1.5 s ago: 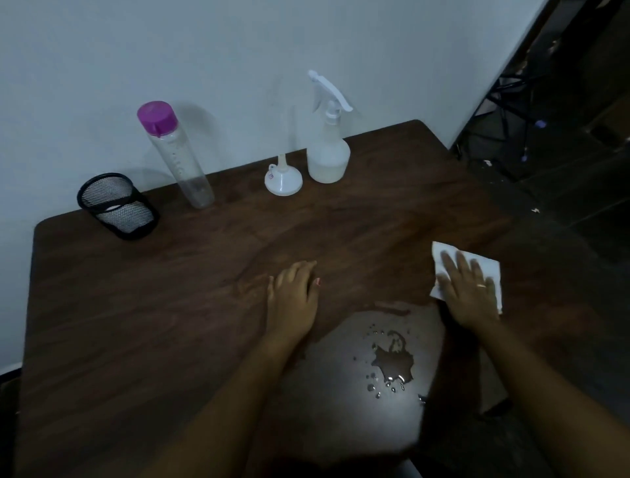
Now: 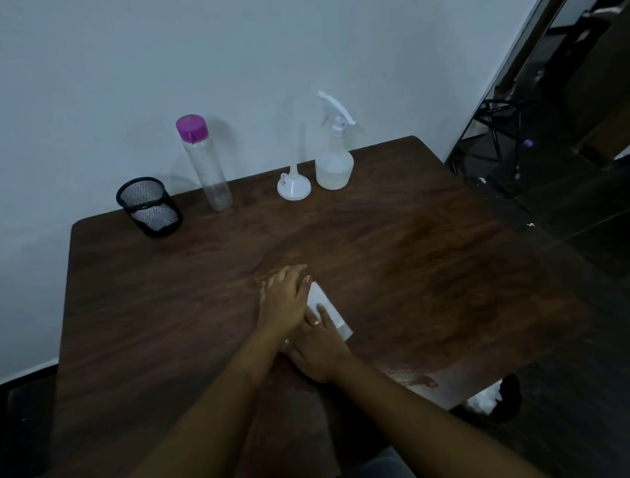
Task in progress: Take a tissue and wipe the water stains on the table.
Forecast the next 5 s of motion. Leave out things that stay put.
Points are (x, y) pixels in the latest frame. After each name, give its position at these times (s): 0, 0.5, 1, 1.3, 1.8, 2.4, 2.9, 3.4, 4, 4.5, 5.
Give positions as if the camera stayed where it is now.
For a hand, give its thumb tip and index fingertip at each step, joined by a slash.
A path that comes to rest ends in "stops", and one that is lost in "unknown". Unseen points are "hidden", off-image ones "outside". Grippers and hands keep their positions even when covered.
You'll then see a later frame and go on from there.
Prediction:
white paper tissue: (325, 313) (407, 278) (280, 264) (259, 249) (231, 233) (221, 217) (218, 218) (207, 227) (181, 231) (167, 236) (232, 226)
left hand: (306, 275)/(306, 264) (292, 272)/(291, 262) (251, 245)/(259, 247) (234, 233)/(236, 228) (204, 224)/(202, 217) (203, 228)/(196, 204) (195, 189)/(215, 188) (189, 202)/(186, 197) (174, 241)/(172, 244) (143, 227)/(161, 229) (222, 220)/(223, 214)
right hand: (279, 341)/(278, 312) (390, 287)/(390, 264) (297, 235)/(279, 236) (241, 228)/(254, 210) (246, 186)/(228, 201) (239, 178)/(231, 162) (210, 207)/(192, 171) (205, 195)/(203, 163) (183, 202)/(172, 189) (174, 244)/(163, 239) (231, 223)/(228, 207)

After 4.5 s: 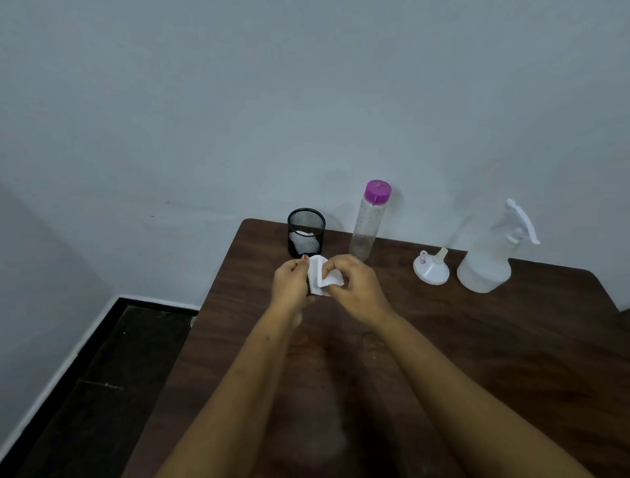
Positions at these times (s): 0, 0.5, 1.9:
white paper tissue: (322, 275) (380, 294) outside
left hand: (308, 258)/(318, 265) (374, 284)/(376, 278) outside
right hand: (326, 285)/(320, 277) (383, 292)/(383, 275) outside

